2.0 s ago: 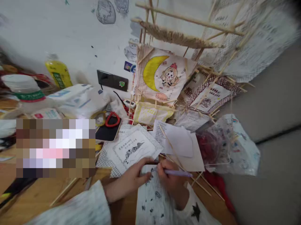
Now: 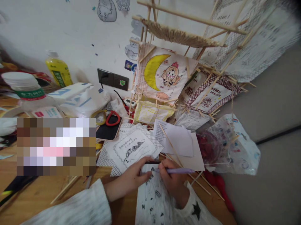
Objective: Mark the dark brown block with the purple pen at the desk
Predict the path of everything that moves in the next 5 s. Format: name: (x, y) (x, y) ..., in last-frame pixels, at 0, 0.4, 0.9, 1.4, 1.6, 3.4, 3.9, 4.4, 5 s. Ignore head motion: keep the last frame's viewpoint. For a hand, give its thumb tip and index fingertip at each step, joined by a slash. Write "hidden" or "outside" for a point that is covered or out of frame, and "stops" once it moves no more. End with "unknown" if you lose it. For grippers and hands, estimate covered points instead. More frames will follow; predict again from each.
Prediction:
dark brown block: (152, 162) (153, 163) (152, 163) (151, 151) (149, 146) hidden hidden (146, 157) (150, 156)
purple pen: (179, 171) (179, 171) (178, 172) (174, 170) (168, 166) (184, 160) (191, 154) (165, 165) (165, 171)
white printed tissue: (154, 196) (154, 196) (155, 191) (152, 173) (148, 166) (152, 152) (177, 132) (185, 135) (185, 135)
left hand: (152, 173)/(156, 162) (151, 173)/(155, 162) (152, 175)/(156, 163) (149, 160)/(148, 151) (145, 153)/(145, 150) unknown
right hand: (160, 164)/(161, 174) (160, 164)/(160, 173) (160, 163)/(160, 172) (166, 153)/(162, 148) (161, 155)/(159, 147) (169, 147)/(164, 150) (185, 143)/(185, 137) (156, 159)/(159, 147) (155, 164)/(158, 149)

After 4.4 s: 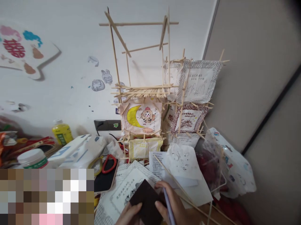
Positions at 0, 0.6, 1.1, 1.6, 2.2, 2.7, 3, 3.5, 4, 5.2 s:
dark brown block: (146, 202) (149, 199) (146, 202) (145, 201) (145, 214) (145, 219) (143, 213) (144, 212) (142, 208) (147, 192)
purple pen: (169, 207) (169, 216) (165, 224) outside outside outside outside outside (168, 224) (168, 221)
left hand: (142, 200)/(146, 186) (141, 203)/(145, 186) (148, 214)/(145, 186) (152, 211)/(141, 188) (147, 211)/(137, 189) outside/(140, 188) (148, 216)/(137, 188) (151, 217)/(142, 193) (150, 213)/(136, 188) (146, 205)/(142, 185)
right hand: (158, 202)/(158, 185) (157, 209)/(156, 188) (154, 220)/(150, 209) (157, 207)/(152, 212) (161, 202)/(158, 207) (158, 212)/(157, 217) (157, 201)/(154, 198) (158, 203)/(152, 197) (156, 204)/(151, 198) (153, 206)/(152, 195)

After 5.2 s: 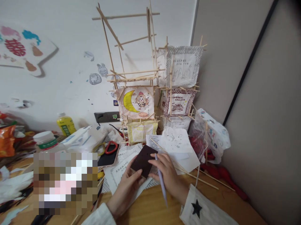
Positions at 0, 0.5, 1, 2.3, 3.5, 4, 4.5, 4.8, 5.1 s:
dark brown block: (143, 161) (138, 161) (139, 162) (141, 164) (142, 162) (135, 167) stops
purple pen: (161, 180) (160, 183) (160, 187) (160, 190) (165, 188) (159, 191) (157, 192) (158, 193) (162, 190)
left hand: (142, 168)/(139, 158) (144, 174)/(142, 160) (146, 174)/(145, 166) (146, 176)/(148, 170) (147, 173)/(142, 164) (145, 172)/(142, 166) (145, 173)/(142, 167) (144, 173)/(141, 165) (143, 172)/(137, 167)
right hand: (149, 172)/(148, 163) (151, 169)/(150, 166) (152, 168)/(152, 171) (156, 170)/(153, 173) (152, 173)/(151, 174) (151, 176)/(147, 172) (147, 182)/(145, 169) (146, 183)/(144, 169) (147, 180)/(145, 173)

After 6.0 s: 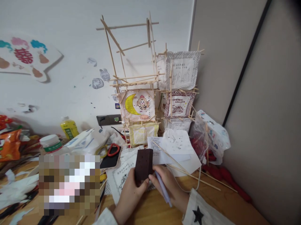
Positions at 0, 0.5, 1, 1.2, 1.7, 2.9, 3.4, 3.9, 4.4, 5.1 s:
purple pen: (163, 188) (159, 187) (160, 189) (161, 190) (157, 193) (159, 196) (163, 195) (160, 196) (162, 194) (164, 193)
left hand: (147, 177)/(142, 172) (147, 177)/(137, 173) (145, 178)/(137, 169) (146, 178)/(137, 171) (145, 177)/(138, 175) (146, 179)/(140, 178) (146, 178)/(141, 180) (142, 173)/(139, 175) (142, 174)/(140, 178) (142, 173)/(141, 177)

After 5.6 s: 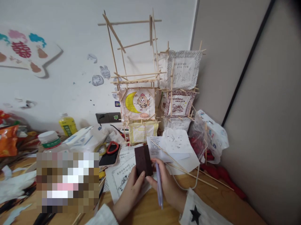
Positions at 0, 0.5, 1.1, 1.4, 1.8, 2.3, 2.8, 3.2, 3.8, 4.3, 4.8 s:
dark brown block: (143, 161) (142, 162) (142, 163) (146, 162) (145, 167) (147, 172) (146, 172) (145, 173) (145, 171) (147, 169) (148, 168)
purple pen: (161, 186) (159, 182) (160, 174) (160, 176) (161, 176) (163, 175) (161, 182) (158, 183) (163, 177) (164, 175) (165, 172)
left hand: (145, 175)/(145, 167) (145, 172)/(148, 165) (147, 171)/(146, 174) (145, 173)/(141, 157) (144, 172)/(139, 162) (147, 179)/(144, 176) (147, 178)/(147, 170) (147, 180)/(147, 163) (142, 167)/(142, 165) (146, 171)/(145, 167) (146, 169)/(145, 166)

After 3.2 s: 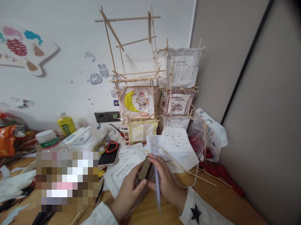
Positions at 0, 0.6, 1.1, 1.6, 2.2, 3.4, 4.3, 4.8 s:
purple pen: (157, 182) (163, 175) (164, 173) (165, 171) (164, 171) stops
left hand: (147, 179)/(146, 162) (142, 166)/(141, 163) (146, 170)/(144, 166) (145, 168)/(144, 165) (145, 168)/(144, 162) stops
right hand: (147, 181)/(148, 159) (150, 170)/(149, 162) (151, 169)/(151, 163) (151, 166)/(150, 162) (151, 167)/(149, 162) (151, 169)/(149, 161) stops

